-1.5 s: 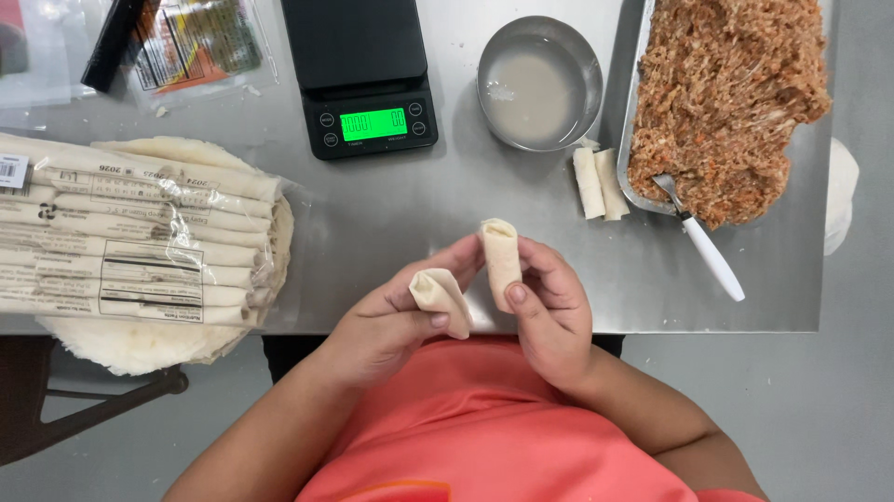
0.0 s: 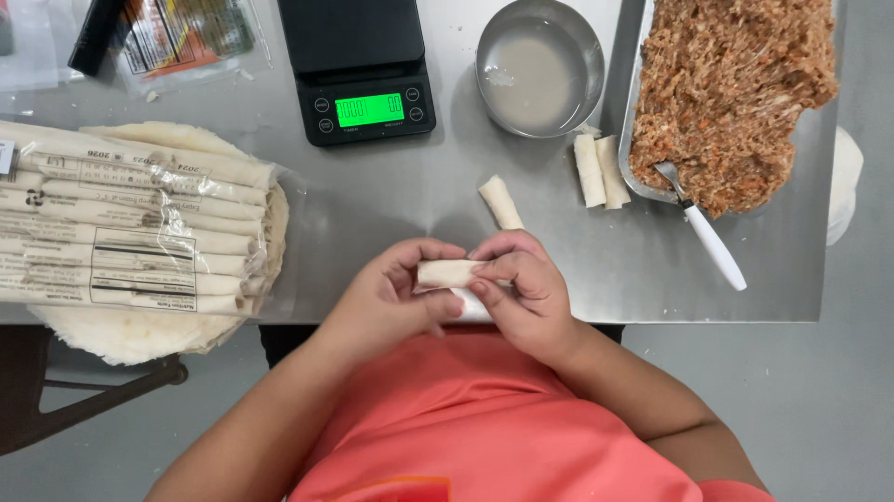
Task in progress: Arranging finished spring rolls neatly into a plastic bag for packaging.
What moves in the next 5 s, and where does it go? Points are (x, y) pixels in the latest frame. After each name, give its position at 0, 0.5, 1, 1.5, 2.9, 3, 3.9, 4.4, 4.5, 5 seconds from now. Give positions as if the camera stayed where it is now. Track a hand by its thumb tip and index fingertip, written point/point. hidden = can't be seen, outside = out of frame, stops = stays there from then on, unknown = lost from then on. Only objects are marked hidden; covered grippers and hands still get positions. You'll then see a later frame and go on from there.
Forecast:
pale spring roll: (450, 273) (448, 275) (412, 252) (417, 260) (485, 273) (510, 275) (548, 260) (569, 249) (546, 239) (512, 245)
pale spring roll: (501, 206) (501, 206) (491, 218) (452, 264) (488, 259) (513, 261) (558, 245) (581, 235) (557, 225) (515, 230)
pale spring roll: (590, 170) (590, 170) (590, 170) (590, 170) (590, 170) (590, 170) (469, 214) (498, 259) stops
left hand: (458, 300)/(459, 267) (447, 294)/(449, 271) (410, 259)/(414, 238) (436, 282)/(431, 262) (477, 288)/(479, 260) (503, 284)/(504, 260) (470, 212)/(455, 190) (479, 268)/(485, 258) (477, 279)/(485, 270) (477, 269)/(481, 262)
right hand: (475, 289)/(476, 281) (459, 301)/(460, 291) (492, 237)/(498, 224) (459, 298)/(462, 252) (488, 283)/(487, 251) (514, 287)/(516, 256) (551, 281)/(559, 245) (569, 268)/(586, 233) (546, 260)/(564, 221) (517, 274)/(515, 229)

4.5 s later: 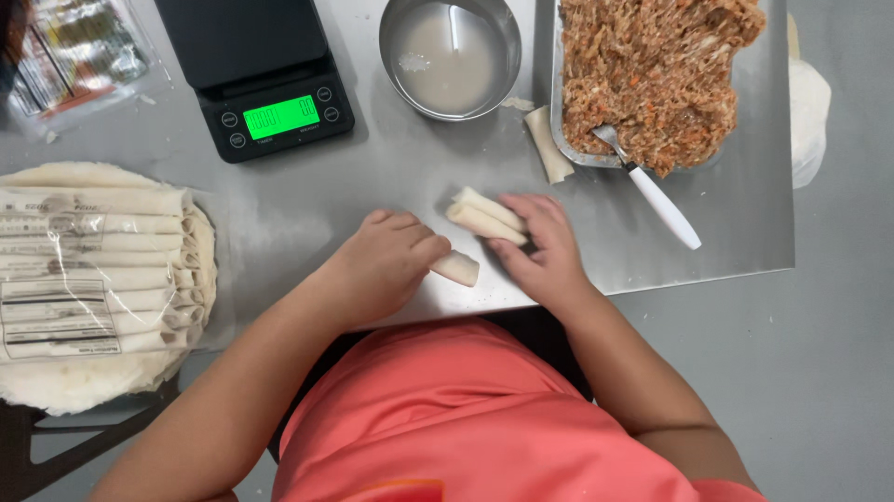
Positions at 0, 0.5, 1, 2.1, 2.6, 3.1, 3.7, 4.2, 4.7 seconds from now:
pale spring roll: (486, 226) (448, 237) (479, 262) (461, 266) (462, 261) (446, 262) (288, 252) (178, 239) hidden
pale spring roll: (493, 211) (447, 222) (481, 248) (463, 249) (461, 246) (444, 248) (274, 238) (172, 218) hidden
pale spring roll: (447, 265) (443, 258) (480, 276) (466, 282) (461, 276) (448, 276) (298, 267) (185, 255) hidden
pale spring roll: (549, 144) (549, 144) (549, 144) (462, 198) (466, 225) (443, 236) (267, 222) (174, 196) hidden
printed plastic bag of spring rolls: (42, 273) (42, 273) (42, 273) (42, 273) (42, 273) (42, 273) (42, 273) (20, 261) (14, 266)
left hand: (425, 277)/(432, 266) (423, 267)/(426, 258) (462, 283)/(468, 249) (442, 219)/(444, 197) (450, 234)/(449, 226) (432, 290)/(440, 234) (176, 298)/(121, 294) (149, 304)/(71, 281) (165, 247)/(154, 219)
right hand: (490, 248)/(502, 205) (457, 267)/(451, 220) (483, 288)/(486, 239) (467, 296)/(466, 252) (459, 284)/(463, 246) (451, 296)/(450, 233) (304, 276)/(262, 224) (197, 268)/(180, 192) (182, 282)/(159, 219)

